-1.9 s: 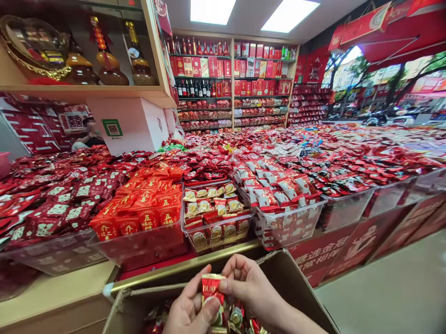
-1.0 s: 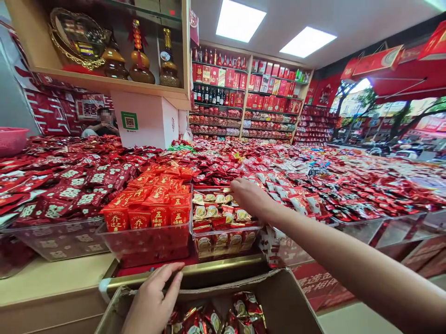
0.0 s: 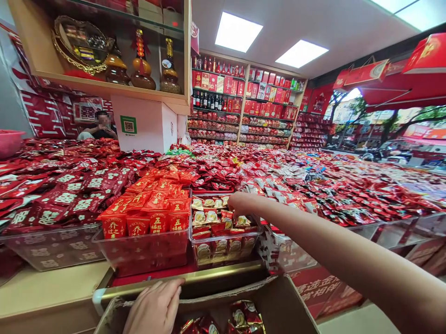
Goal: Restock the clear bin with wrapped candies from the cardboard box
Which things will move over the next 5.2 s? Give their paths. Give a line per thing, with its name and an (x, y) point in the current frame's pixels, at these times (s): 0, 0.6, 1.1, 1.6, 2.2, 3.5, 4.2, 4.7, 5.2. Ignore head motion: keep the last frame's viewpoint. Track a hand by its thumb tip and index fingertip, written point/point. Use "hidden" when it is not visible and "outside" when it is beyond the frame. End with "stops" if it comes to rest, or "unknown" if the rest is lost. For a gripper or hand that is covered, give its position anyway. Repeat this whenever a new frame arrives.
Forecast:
red and gold wrapped candy: hidden hidden hidden hidden hidden outside (228, 322) (220, 315) (217, 218)
left hand: (179, 290)/(185, 284) (180, 289)/(185, 281) (181, 288)/(185, 282) (182, 287)/(185, 280) (189, 286)/(189, 282) outside/(237, 317) (229, 318)/(216, 279) (227, 321)/(212, 282) (180, 288)/(175, 266)
right hand: (235, 217)/(232, 211) (232, 215)/(227, 215) (241, 224)/(236, 218) (237, 210)/(236, 213) outside (231, 320)/(232, 328) outside outside/(229, 333) (223, 231)/(219, 234)

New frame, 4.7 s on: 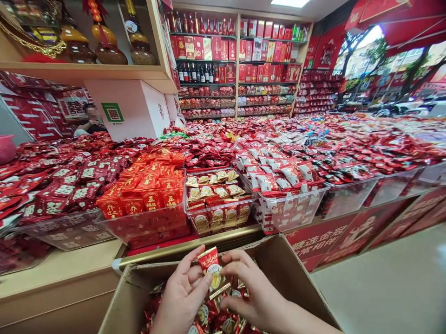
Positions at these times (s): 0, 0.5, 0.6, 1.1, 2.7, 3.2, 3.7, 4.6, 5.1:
red and gold wrapped candy: (212, 270) (199, 191) (193, 184) (187, 192) hidden hidden hidden hidden hidden
left hand: (216, 273)/(206, 246) (174, 254)/(171, 237) (172, 253)/(170, 238) (176, 256)/(176, 241) (177, 258)/(179, 249) (183, 261)/(187, 254) (184, 263)/(191, 256) (208, 273)/(212, 263) (204, 268)/(207, 260)
right hand: (224, 300)/(220, 282) (206, 202)/(203, 206) (199, 188)/(197, 192) (192, 197)/(194, 195) (192, 185)/(190, 187) (191, 304)/(186, 290) unknown

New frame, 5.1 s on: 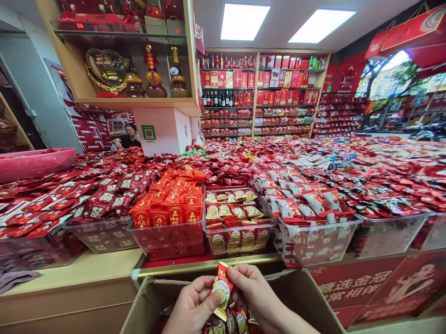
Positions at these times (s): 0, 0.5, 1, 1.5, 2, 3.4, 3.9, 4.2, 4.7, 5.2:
red and gold wrapped candy: (222, 290) (213, 272) (229, 229) hidden hidden hidden hidden hidden hidden hidden
left hand: (223, 291)/(225, 283) (214, 278)/(216, 263) (195, 270)/(196, 262) (195, 272)/(197, 264) (195, 273)/(197, 266) (199, 271)/(198, 263) (233, 302)/(237, 280) (231, 294)/(235, 280) (219, 279)/(220, 266) (227, 293)/(212, 254)
right hand: (227, 268)/(227, 286) (218, 310)/(214, 283) (241, 236)/(237, 236) (246, 198)/(246, 197) (245, 212)/(243, 211) outside (235, 276)/(235, 276) (238, 270)/(242, 280) (238, 308)/(233, 306) (235, 293)/(233, 279)

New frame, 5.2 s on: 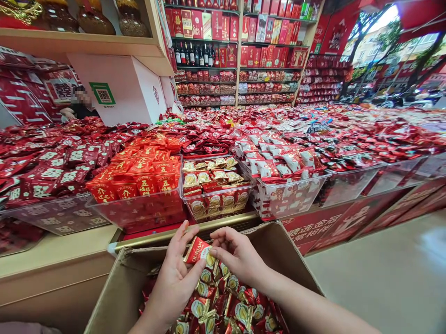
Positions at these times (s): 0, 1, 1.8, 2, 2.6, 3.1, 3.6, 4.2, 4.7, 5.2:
red and gold wrapped candy: (200, 253) (224, 172) hidden hidden hidden hidden hidden hidden hidden hidden
red and gold wrapped candy: hidden hidden hidden hidden hidden (198, 259) (197, 263) (198, 251) (213, 189) (229, 169)
left hand: (203, 253)/(186, 222) (182, 249)/(187, 233) (184, 250)/(190, 238) (184, 249)/(191, 237) (187, 248)/(193, 239) (206, 269)/(210, 247) (195, 245)/(206, 249) (204, 261)/(199, 238) (188, 253)/(186, 235) (181, 245)/(181, 233)
right hand: (211, 251)/(210, 240) (230, 170)/(226, 172) (230, 183)/(226, 184) (231, 178)/(226, 179) outside/(215, 322) (205, 251)/(212, 256) (211, 268)/(209, 268) (203, 261)/(206, 250) (225, 191)/(220, 190) (238, 166)/(231, 167)

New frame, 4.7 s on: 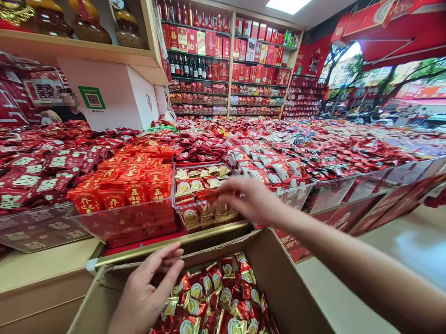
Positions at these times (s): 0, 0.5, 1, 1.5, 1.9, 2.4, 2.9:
red and gold wrapped candy: (208, 198) (223, 178) hidden hidden hidden hidden hidden
left hand: (181, 266)/(179, 247) (173, 259)/(173, 245) stops
right hand: (220, 200)/(215, 199) (232, 175)/(226, 176) (237, 179)/(233, 181) (232, 183)/(226, 182) (229, 184)/(224, 184) (230, 183)/(226, 183) (219, 325)/(213, 325)

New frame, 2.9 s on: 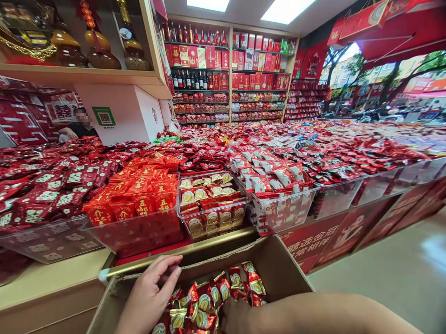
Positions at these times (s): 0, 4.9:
left hand: (180, 270)/(182, 259) (199, 289)/(205, 276)

